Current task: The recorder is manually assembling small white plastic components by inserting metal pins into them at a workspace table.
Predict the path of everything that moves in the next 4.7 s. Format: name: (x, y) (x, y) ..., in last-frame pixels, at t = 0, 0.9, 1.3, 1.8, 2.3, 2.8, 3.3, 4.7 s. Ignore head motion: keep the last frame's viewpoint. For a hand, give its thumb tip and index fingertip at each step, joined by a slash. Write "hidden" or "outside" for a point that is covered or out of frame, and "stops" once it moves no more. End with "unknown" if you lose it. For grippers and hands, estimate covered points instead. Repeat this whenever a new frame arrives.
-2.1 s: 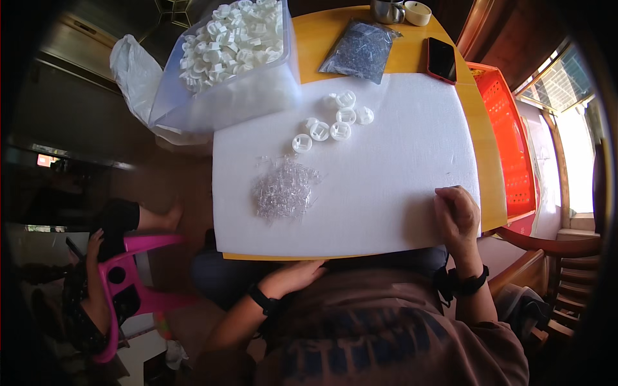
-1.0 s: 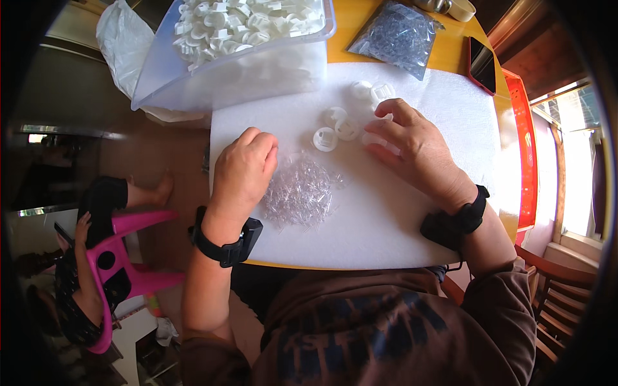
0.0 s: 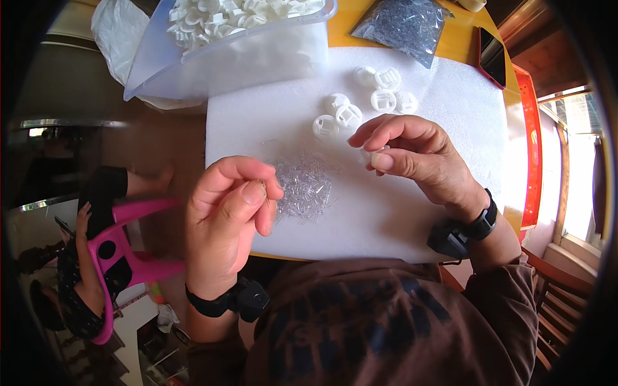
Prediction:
white round plastic component: (375, 157) (361, 211) (354, 207) (348, 215) (351, 231) (349, 227) (348, 230) (346, 224)
small clear-tipped metal pin: (265, 183) (356, 231) (364, 227) (336, 231) (358, 253) (359, 253) (351, 250) (346, 246)
left hand: (254, 187)/(263, 167) (348, 244)/(347, 230) (351, 236)/(347, 221) (331, 233)/(325, 225) (351, 263)/(346, 247) (352, 262)/(350, 250) (350, 253)/(346, 240) (340, 252)/(336, 241)
right hand: (378, 156)/(368, 144) (400, 217)/(372, 192) (385, 237)/(367, 183) (379, 235)/(350, 184) (379, 242)/(341, 199) (380, 241)/(344, 198) (377, 243)/(343, 202) (372, 245)/(342, 196)

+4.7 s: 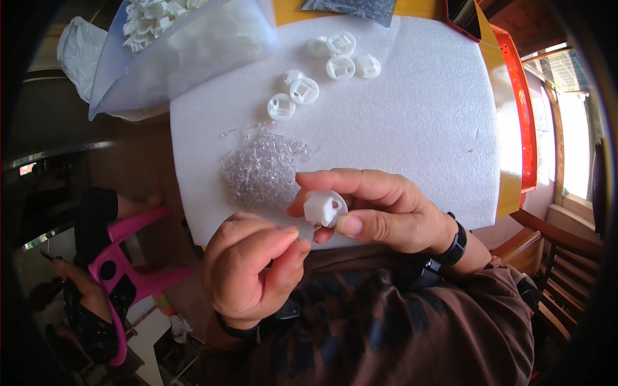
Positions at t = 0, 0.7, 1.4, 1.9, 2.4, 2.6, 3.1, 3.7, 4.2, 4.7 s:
white round plastic component: (324, 207) (322, 210) (320, 213) (316, 217) (315, 223) (319, 225) (324, 267) hidden hidden hidden
white round plastic component: (281, 107) (281, 107) (281, 107) (281, 107) (281, 107) (281, 107) (281, 107) (281, 107) (293, 117) (307, 128)
left hand: (306, 240)/(293, 228) (309, 240)/(297, 227) (307, 231)/(295, 220) (292, 240)/(289, 224) (297, 235)/(300, 226) (296, 233)/(295, 223) (300, 266)/(294, 261) (281, 260)/(276, 250) (222, 139)/(223, 126) (218, 165)/(215, 160)

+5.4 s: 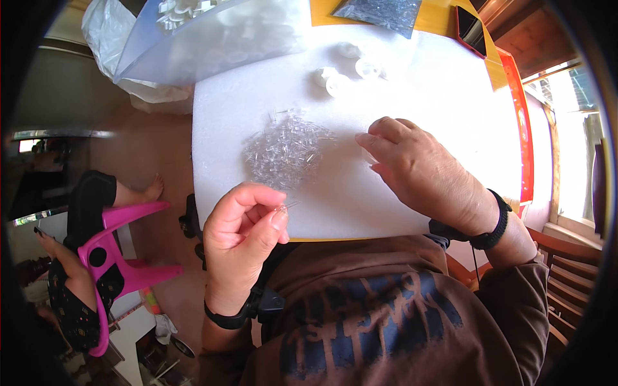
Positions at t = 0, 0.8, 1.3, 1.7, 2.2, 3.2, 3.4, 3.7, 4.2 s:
white round plastic component: (370, 154) (363, 201) (362, 204) (363, 206) (365, 208) (363, 199) (363, 201) (360, 200) (356, 207)
small clear-tipped metal pin: (288, 206) (341, 228) (353, 221) (358, 221) (354, 223) (351, 214) (350, 216) (352, 214) (341, 219)
left hand: (281, 214)/(276, 201) (325, 235)/(325, 221) (336, 233)/(348, 219) (334, 232)/(352, 221) (337, 232)/(341, 214) (333, 224)/(344, 210) (332, 226)/(342, 210) (337, 224)/(347, 207) (331, 226)/(333, 211)
right hand: (384, 158)/(374, 148) (385, 197)/(354, 176) (381, 204)/(346, 177) (381, 208)/(349, 181) (384, 214)/(352, 184) (377, 216)/(359, 181) (377, 217)/(356, 183) (373, 219)/(358, 189) (367, 231)/(354, 202)

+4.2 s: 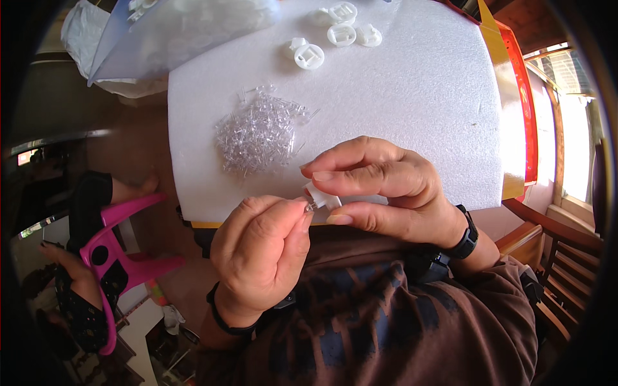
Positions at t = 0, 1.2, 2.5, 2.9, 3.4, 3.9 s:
white round plastic component: (309, 56) (309, 56) hidden hidden hidden (342, 142)
left hand: (302, 215)/(300, 199) (282, 185)/(276, 180) (299, 191)/(303, 180) (292, 199)/(297, 186) (286, 205)/(284, 194) (280, 200)/(278, 188)
right hand: (341, 220)/(319, 189) (321, 58)/(319, 36) (356, 112)/(336, 92) (361, 111)/(346, 93) (376, 147)/(351, 130) (349, 161)/(328, 124)

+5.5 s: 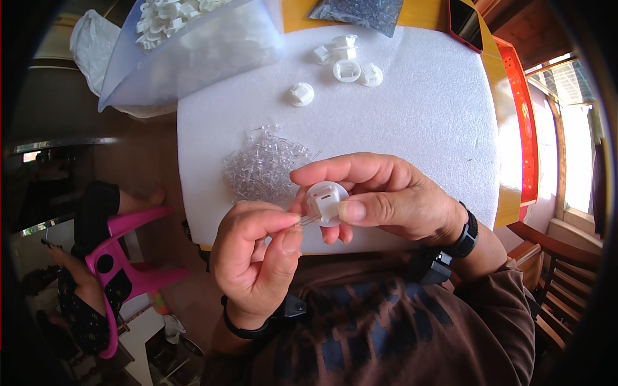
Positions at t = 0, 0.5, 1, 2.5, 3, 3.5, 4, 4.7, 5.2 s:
white round plastic component: (326, 203) (340, 202) (344, 203) (333, 195) (326, 207) (338, 215) (328, 200) (340, 176) (370, 123)
small clear-tipped metal pin: (308, 221) (321, 228) (332, 228) (325, 220) (315, 232) hidden hidden hidden hidden
left hand: (294, 231)/(288, 219) (308, 233)/(300, 220) (324, 232)/(318, 218) (314, 229)/(311, 216) (314, 235)/(309, 224) (322, 244)/(329, 229) (305, 229)/(298, 224) (298, 223)/(291, 213) outside
right hand: (343, 209)/(299, 178) (353, 166)/(301, 196) (351, 157)/(302, 203) (337, 213)/(316, 184) (330, 223)/(313, 202) (323, 253)/(331, 208) (319, 220)/(327, 196) (334, 170)/(335, 179) (376, 90)/(363, 123)

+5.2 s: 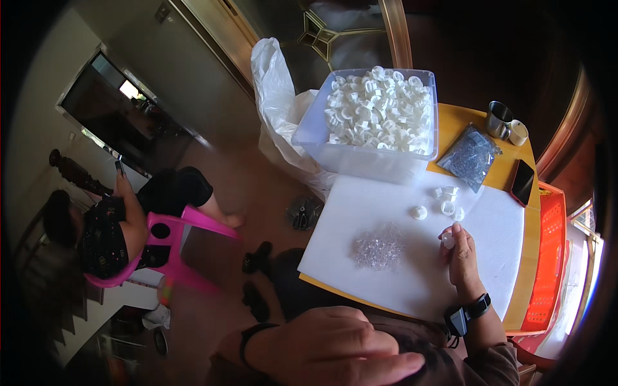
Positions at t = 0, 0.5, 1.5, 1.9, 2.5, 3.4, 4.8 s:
white round plastic component: (448, 239) (454, 237) (437, 253) (446, 254) (531, 236) hidden hidden
white round plastic component: (418, 212) (418, 212) (418, 212) (418, 212) (418, 212) (415, 213) (468, 231)
left hand: (383, 370)/(401, 359) outside (356, 292)/(360, 286) (359, 288)/(359, 285) (359, 289)/(358, 286) (407, 253)/(404, 254) (416, 270)/(418, 263)
right hand: (457, 222)/(444, 239) (463, 219)/(448, 234) (453, 255)/(435, 230) (456, 261)/(440, 235) (540, 240)/(537, 218) (421, 222)/(421, 209) (474, 231)/(463, 217)

